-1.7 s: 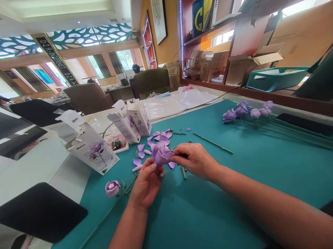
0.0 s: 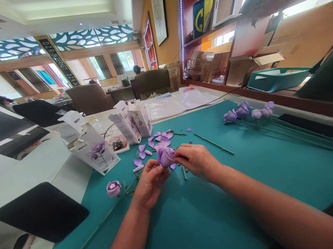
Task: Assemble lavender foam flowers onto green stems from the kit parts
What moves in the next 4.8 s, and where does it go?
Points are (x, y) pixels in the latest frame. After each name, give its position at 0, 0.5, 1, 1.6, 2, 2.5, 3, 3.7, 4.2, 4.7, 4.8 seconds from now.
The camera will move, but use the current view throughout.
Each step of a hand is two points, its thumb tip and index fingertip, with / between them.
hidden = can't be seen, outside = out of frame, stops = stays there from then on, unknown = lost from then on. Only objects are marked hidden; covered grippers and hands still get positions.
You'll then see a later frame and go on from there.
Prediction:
lavender flower head: (165, 156) (162, 154) (151, 154) (154, 155) (159, 156) (163, 154) (163, 154) (156, 153) (158, 153) stops
lavender petal: (173, 166) (173, 166) (172, 163) (173, 155) (180, 137) (175, 146) (176, 145) (168, 166) (170, 164) (167, 159) (167, 160)
left hand: (164, 167)/(158, 164) (159, 164)/(156, 161) (149, 162)/(153, 159) (151, 164)/(153, 159) (155, 164)/(155, 161) (159, 164)/(156, 160) (160, 165)/(155, 160) (155, 162)/(151, 159) (155, 162)/(151, 158) (159, 163)/(153, 159) (159, 163)/(153, 159)
right hand: (173, 158)/(176, 161) (174, 150)/(177, 154) (176, 160)/(174, 163) (177, 157)/(176, 158) (180, 143)/(182, 144) (177, 150)/(176, 150) (176, 149)/(178, 149) (176, 168)/(173, 170) (173, 167)/(173, 169) (171, 160)/(172, 162) (171, 160)/(172, 162)

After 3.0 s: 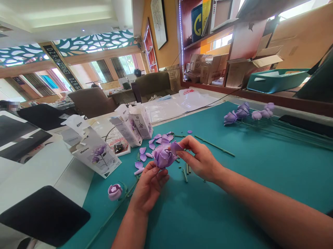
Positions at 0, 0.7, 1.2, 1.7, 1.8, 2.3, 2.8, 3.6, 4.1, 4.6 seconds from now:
lavender flower head: (163, 156) (157, 155) (158, 156) (161, 156) (161, 156) (162, 156) (163, 156) (151, 154) (136, 152) (131, 153)
lavender petal: (176, 147) (168, 169) (170, 167) (168, 162) (168, 162) (168, 162) (169, 162) (157, 159) hidden hidden
left hand: (161, 168)/(156, 163) (156, 165)/(152, 162) (156, 165)/(152, 161) (160, 166)/(154, 162) (160, 165)/(154, 162) (161, 166)/(155, 163) (163, 166)/(155, 165) (152, 163)/(146, 163) (135, 160)/(134, 159) (131, 162)/(131, 161)
right hand: (177, 151)/(179, 151) (177, 170)/(174, 173) (173, 170)/(174, 172) (172, 163)/(172, 164) (171, 163)/(173, 165) (172, 163)/(174, 166) (173, 162)/(175, 165) (176, 149)/(179, 153) (176, 143)/(173, 144) (157, 141)/(153, 140)

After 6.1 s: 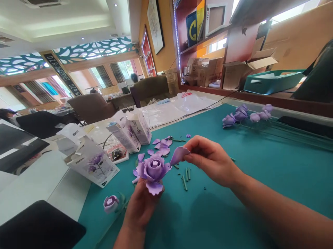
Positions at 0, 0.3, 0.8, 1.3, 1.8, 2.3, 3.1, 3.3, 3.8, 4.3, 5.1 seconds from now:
lavender flower head: (154, 171) (154, 171) (151, 172) (157, 172) (156, 171) (158, 170) (160, 167) (161, 166) (162, 165) stops
lavender petal: (178, 155) (173, 168) (172, 167) (172, 169) (169, 172) (169, 175) (167, 174) (167, 174) (168, 172) stops
left hand: (149, 177)/(149, 179) (151, 177)/(151, 173) (148, 177)/(147, 177) (152, 178)/(151, 179) (154, 175)/(152, 174) (157, 175)/(154, 175) (156, 176)/(154, 170) (158, 176)/(155, 171) (160, 176)/(157, 171) stops
right hand: (182, 157)/(184, 156) (177, 168)/(178, 168) (178, 166)/(180, 167) (180, 171)/(180, 171) (179, 172)/(166, 171) (176, 178)/(165, 179) (174, 173)/(172, 175) (174, 171)/(175, 176) stops

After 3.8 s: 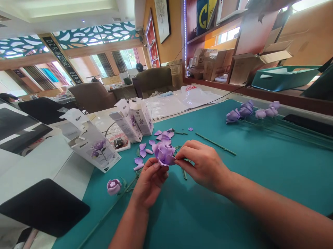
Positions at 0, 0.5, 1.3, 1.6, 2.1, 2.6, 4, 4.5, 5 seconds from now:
lavender flower head: (164, 154) (165, 154) (165, 153) (165, 153) (166, 155) (166, 154) (164, 153) (159, 161) (171, 177)
lavender petal: (170, 160) (171, 160) (170, 159) (171, 159) (172, 159) (171, 159) (170, 161) (170, 169) (181, 183)
left hand: (161, 164)/(158, 160) (163, 164)/(158, 161) (163, 164)/(158, 162) (163, 164)/(158, 162) (164, 164)/(159, 162) (163, 164)/(159, 160) (163, 163)/(158, 159) (157, 164)/(155, 151) (166, 172)/(161, 162)
right hand: (177, 158)/(178, 163) (177, 158)/(179, 163) (177, 157)/(179, 163) (178, 157)/(179, 163) (178, 157)/(180, 163) (178, 158)/(180, 162) (177, 160)/(179, 165) (178, 164)/(174, 166) (179, 156)/(170, 156)

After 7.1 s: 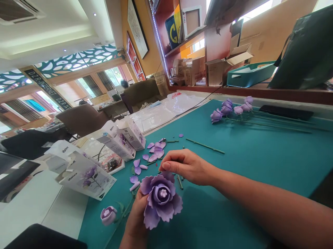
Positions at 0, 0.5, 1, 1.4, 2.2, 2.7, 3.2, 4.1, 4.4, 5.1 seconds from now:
lavender flower head: (161, 197) (158, 197) (155, 191) (151, 184) (146, 183) (145, 184) (151, 182) (153, 179) (159, 184) (167, 178)
lavender petal: hidden hidden (171, 196) (168, 194) (159, 188) (157, 190) hidden hidden hidden hidden
right hand: (161, 169)/(162, 175) (161, 175)/(163, 178) (161, 171)/(163, 168) (156, 210)/(162, 199) (161, 192)/(163, 185) (160, 199)/(162, 194) (154, 214)/(163, 209) (165, 150)/(159, 154) (164, 160)/(154, 178) (163, 161)/(162, 171)

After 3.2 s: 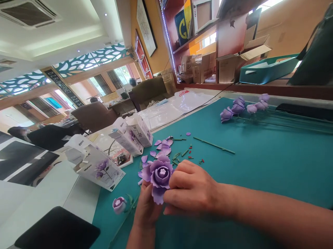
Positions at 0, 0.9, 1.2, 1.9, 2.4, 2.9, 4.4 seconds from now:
lavender flower head: (160, 176) (162, 174) (168, 179) (175, 174) (173, 167) (173, 172) (170, 170)
green stem with lavender bud: (123, 221) (123, 221) (123, 221) (123, 221) (123, 221) (117, 247) (126, 241)
left hand: (159, 177)/(156, 168) (156, 181)/(151, 173) (156, 186)/(158, 177) (104, 194)/(105, 189) (144, 212)/(144, 199) (142, 198)/(141, 197) (151, 195)/(155, 195)
right hand: (164, 205)/(173, 203) (174, 146)/(167, 150) (172, 156)/(162, 173) (172, 157)/(171, 167) (172, 154)/(169, 163) (171, 157)/(170, 166) (166, 171)/(165, 160)

